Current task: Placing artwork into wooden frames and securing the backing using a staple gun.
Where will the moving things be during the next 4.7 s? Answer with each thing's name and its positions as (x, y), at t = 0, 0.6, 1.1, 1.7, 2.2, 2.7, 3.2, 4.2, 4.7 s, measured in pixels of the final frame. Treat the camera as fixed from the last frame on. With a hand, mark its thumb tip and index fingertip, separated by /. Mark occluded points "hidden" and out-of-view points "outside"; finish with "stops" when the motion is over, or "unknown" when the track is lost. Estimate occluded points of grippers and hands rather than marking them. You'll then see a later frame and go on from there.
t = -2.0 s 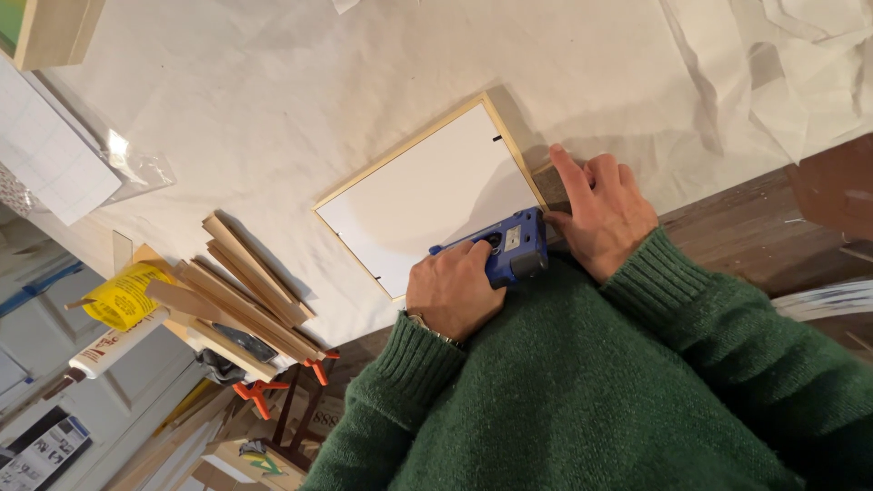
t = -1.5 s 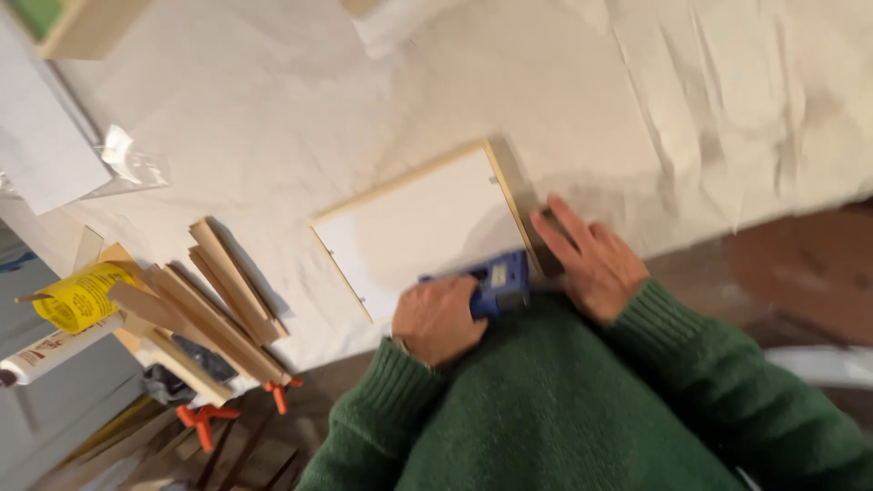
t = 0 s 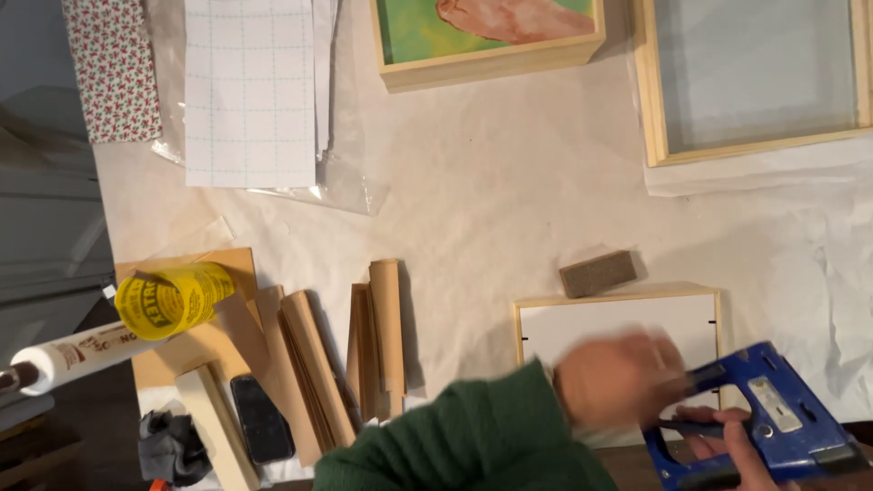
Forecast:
blue staple gun: (757, 423) (658, 422) (619, 423) (566, 375) (566, 368) (567, 369) (643, 378) (644, 340) (642, 339)
brown sanding block: (597, 273) (603, 291) (566, 306) (560, 305) (558, 302) (560, 301) (596, 288) (622, 276) (623, 274)
left hand: (658, 410)/(676, 384) (607, 326)/(617, 304) (544, 341)/(552, 291) (529, 347)/(556, 301) (532, 343)/(555, 300) (533, 336)/(556, 297) (568, 325)/(590, 284) (611, 312)/(622, 260) (612, 305)/(623, 258)
right hand: (737, 427)/(720, 417) (651, 440)/(651, 430) (611, 444)/(622, 442) (557, 396)/(568, 394) (556, 384)/(567, 383) (559, 381)/(568, 383) (631, 382)/(637, 380) (638, 354)/(642, 355) (637, 354)/(647, 362)

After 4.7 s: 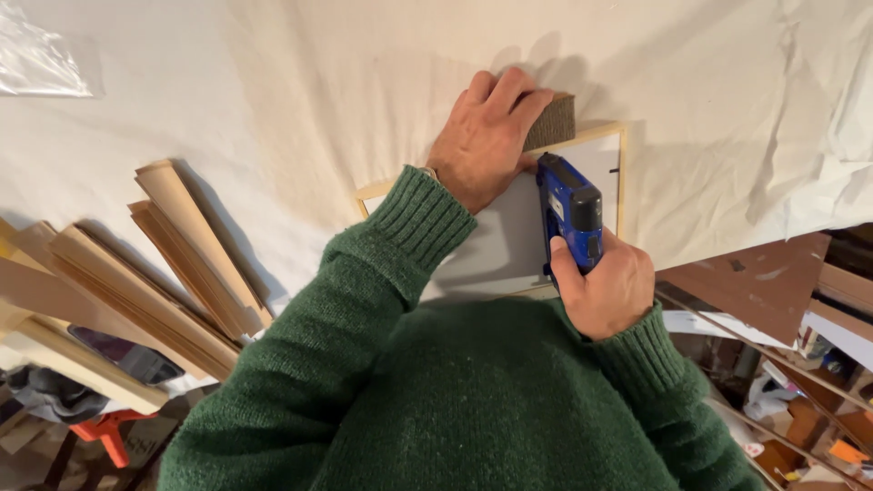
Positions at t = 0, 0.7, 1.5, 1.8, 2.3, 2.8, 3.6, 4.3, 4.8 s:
blue staple gun: (569, 215) (560, 283) (330, 424) (330, 385) (355, 329) (347, 353) (365, 329) (402, 373) (401, 380)
brown sanding block: (546, 121) (384, 318) (408, 317) (409, 301) (410, 299) (411, 301) (436, 288) (470, 290) (469, 296)
left hand: (533, 164)/(551, 85) (378, 337)/(343, 313) (409, 343)/(344, 328) (412, 330)/(353, 304) (411, 329)/(355, 300) (409, 327)/(355, 300) (407, 307)/(383, 293) (463, 317)/(421, 292) (460, 323)/(420, 298)
right hand: (557, 240)/(572, 245) (581, 261)/(572, 257) (398, 316)/(375, 290) (395, 289)/(373, 265) (414, 243)/(396, 226) (406, 258)/(390, 242) (434, 226)/(408, 210) (470, 278)/(448, 258) (469, 291)/(446, 262)

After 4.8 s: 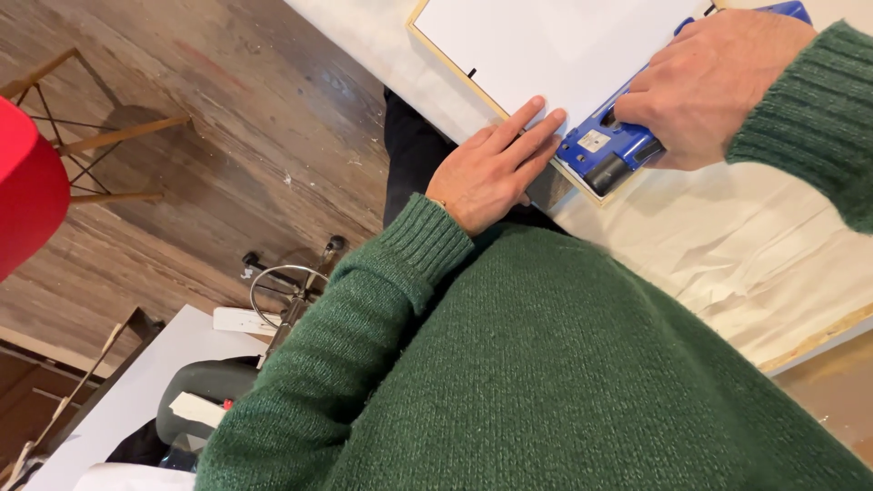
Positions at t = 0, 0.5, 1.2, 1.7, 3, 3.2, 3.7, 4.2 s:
blue staple gun: (621, 139) (620, 140) (636, 139) (821, 203) outside stops
brown sanding block: (544, 187) (544, 189) (545, 189) hidden hidden (286, 62) stops
wooden frame with eye painting: (566, 57) (566, 57) (566, 57) (566, 57) outside outside outside outside
left hand: (517, 200)/(552, 135) (517, 198)/(548, 135) (527, 170)/(545, 136) (518, 202)/(532, 181) outside outside outside (555, 37)/(569, 51)
right hand: (642, 157)/(660, 117) (641, 160)/(652, 116) (663, 151)/(680, 113) (821, 190)/(799, 201) (747, 145)/(743, 116) (844, 164)/(811, 138) (788, 3)/outside outside

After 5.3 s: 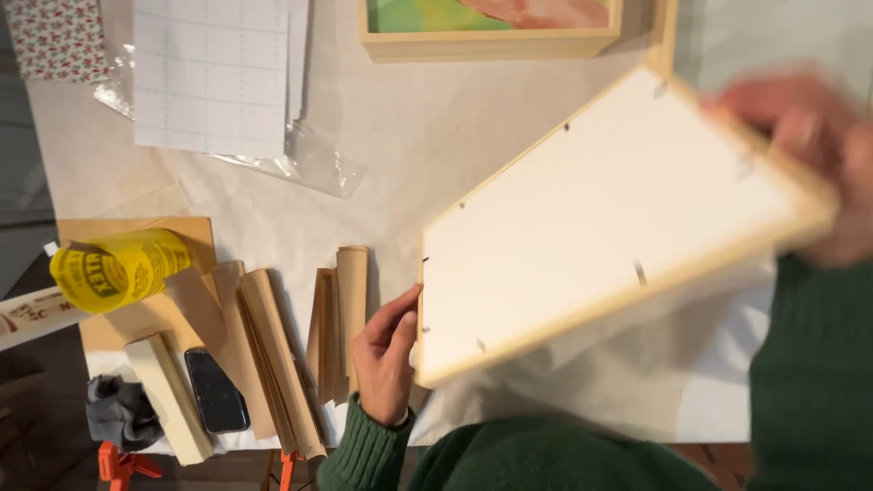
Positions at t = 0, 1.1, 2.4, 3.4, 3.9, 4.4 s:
wooden frame with eye painting: (600, 225) outside (418, 16) stops
left hand: (418, 318)/(417, 289) outside (483, 316)/(484, 312) unknown
right hand: (728, 173)/(710, 139) outside (624, 334)/(635, 333) outside outside outside

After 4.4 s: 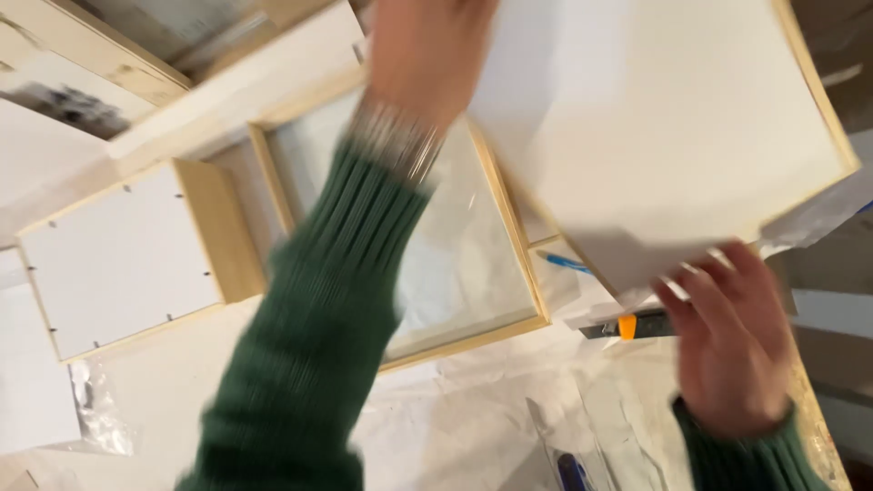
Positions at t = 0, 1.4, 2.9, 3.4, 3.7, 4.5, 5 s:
wooden frame with lips painting: (655, 123) outside (341, 473) (349, 478) outside (367, 473) outside
right hand: (698, 282)/(708, 237) outside outside outside outside outside outside

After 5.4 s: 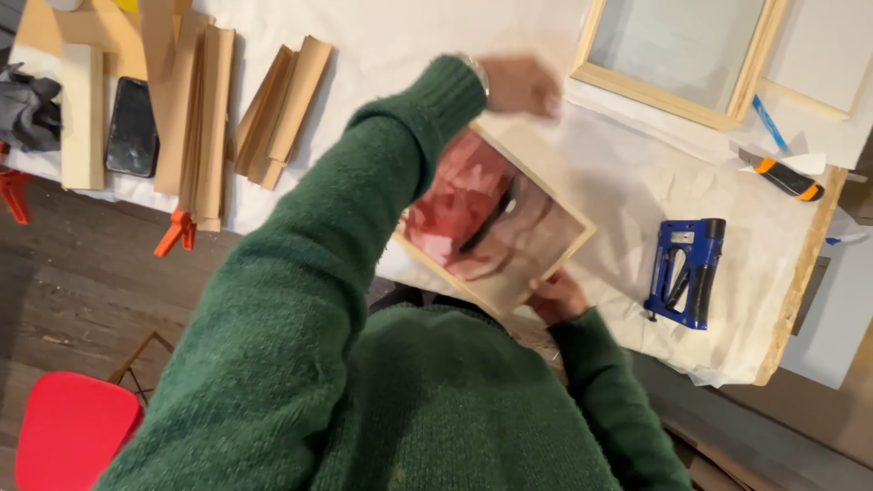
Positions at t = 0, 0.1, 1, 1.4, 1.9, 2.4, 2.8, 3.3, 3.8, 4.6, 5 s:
wooden frame with lips painting: (484, 218) (481, 190) (515, 197) (486, 195) (474, 208) (472, 210) (473, 212) (474, 211) (466, 190) (507, 244) (499, 246)
right hand: (534, 282)/(523, 262) (507, 281)/(499, 260) (564, 109)/(570, 118) (521, 111)/(526, 115) (499, 122)/(504, 127) (493, 122)/(500, 128) (494, 125)/(504, 129) (497, 126)/(506, 129) (513, 113)/(516, 117) (576, 284)/(591, 256) (554, 295)/(569, 275)

